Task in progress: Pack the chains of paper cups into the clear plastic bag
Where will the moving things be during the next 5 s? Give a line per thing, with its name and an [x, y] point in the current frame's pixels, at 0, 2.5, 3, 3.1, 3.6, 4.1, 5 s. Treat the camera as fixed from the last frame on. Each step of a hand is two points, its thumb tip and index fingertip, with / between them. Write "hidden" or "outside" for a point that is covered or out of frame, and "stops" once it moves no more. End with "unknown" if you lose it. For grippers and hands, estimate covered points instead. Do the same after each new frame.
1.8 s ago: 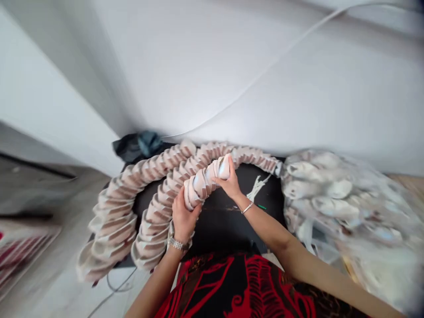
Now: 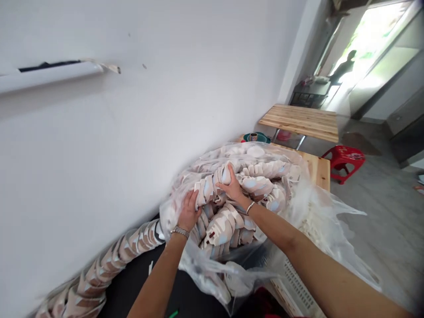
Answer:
left hand: [199, 205]/[197, 190] outside unknown
right hand: [216, 182]/[228, 162] outside outside outside outside outside outside

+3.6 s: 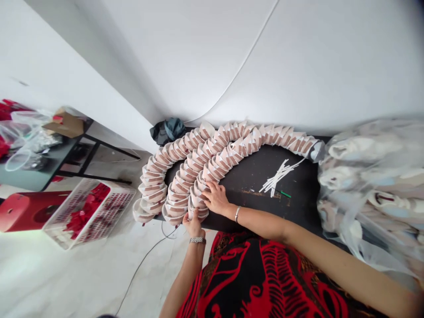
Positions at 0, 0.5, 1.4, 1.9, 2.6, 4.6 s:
medium chain of beige cups: [213, 172] [212, 171] [215, 169] [214, 170] [215, 168] [223, 163]
right hand: [205, 201]/[202, 195] [205, 203]/[203, 194] [211, 179]/[213, 167] [214, 172]/[220, 157] [223, 162]/[228, 151] [242, 149]/[243, 143]

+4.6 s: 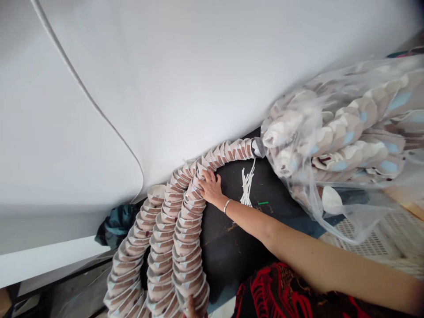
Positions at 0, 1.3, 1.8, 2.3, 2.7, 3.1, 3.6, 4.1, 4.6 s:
medium chain of beige cups: [190, 221] [191, 243] [191, 236] [352, 156] outside [410, 65] [386, 79] [404, 99] [375, 98]
right hand: [200, 191]/[198, 185] [196, 219]/[190, 202] [209, 218]/[202, 204] outside outside outside outside outside outside

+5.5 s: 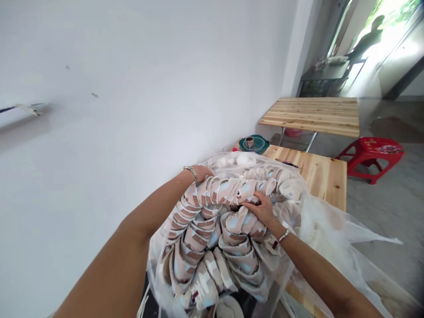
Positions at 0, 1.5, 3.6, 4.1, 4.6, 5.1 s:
long chain of beige cups: [133, 260] [133, 260] outside outside outside outside
large clear plastic bag: [229, 234] [225, 221] [180, 254] stops
left hand: [205, 180]/[213, 177] [198, 124]/[201, 123] [90, 308]/[85, 303] [89, 307]/[83, 304] [106, 290]/[80, 301] [120, 274]/[94, 279]

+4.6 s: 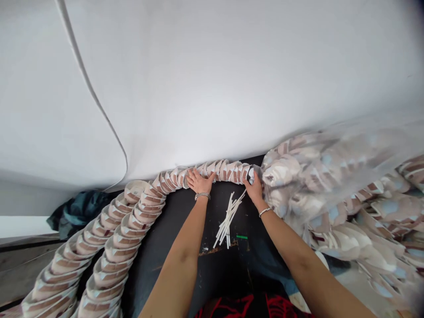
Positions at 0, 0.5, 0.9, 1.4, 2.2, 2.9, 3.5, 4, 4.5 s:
long chain of beige cups: [161, 185] [163, 184] [167, 182] [169, 181] [167, 181] [139, 215] [139, 215] [159, 187] [159, 185]
white and grey cup: [253, 175] [253, 175] [252, 175] [251, 175] [252, 171] [222, 173] [176, 218] [171, 224] [171, 224]
left hand: [211, 174]/[194, 168] [224, 171]/[207, 162] [224, 171]/[217, 160] [234, 172]/[234, 163] [241, 173]/[234, 164] [219, 191]/[221, 183] [171, 212]/[166, 205] [204, 200]/[203, 194] [205, 216]/[206, 210]
right hand: [244, 179]/[253, 171] [243, 178]/[252, 171] [244, 178]/[252, 171] [245, 179]/[250, 171] [243, 176]/[245, 174] [222, 190]/[222, 185] [222, 184]/[226, 177] [238, 171]/[243, 166] [237, 170]/[241, 164]

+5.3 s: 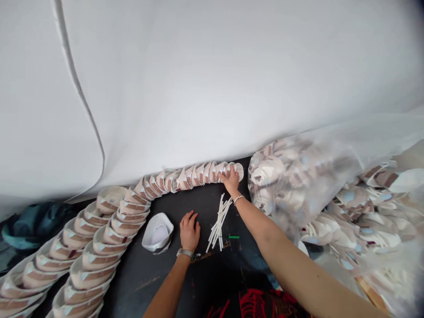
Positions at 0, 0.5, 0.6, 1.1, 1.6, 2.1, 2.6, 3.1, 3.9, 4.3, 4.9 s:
long chain of beige cups: [143, 192] [144, 191] [144, 191] [144, 191] [142, 193] [134, 203] [134, 203] [134, 203] [129, 215] [130, 215] [124, 223]
left hand: [196, 222]/[198, 215] [196, 222]/[198, 215] [196, 222]/[198, 215] [196, 222]/[197, 215] [196, 222]/[198, 214] [196, 222]/[199, 215] [196, 223]/[200, 215] [197, 224]/[200, 215] [179, 187]/[173, 175] [183, 193]/[177, 181] [159, 204]/[160, 196]
right hand: [220, 175]/[230, 166] [226, 175]/[230, 167] [227, 174]/[230, 167] [223, 173]/[231, 166] [221, 172]/[226, 160] [217, 175]/[208, 177] [209, 178]/[198, 183] [200, 178]/[195, 175] [186, 181]/[183, 184] [162, 182]/[148, 185] [160, 187]/[147, 194]

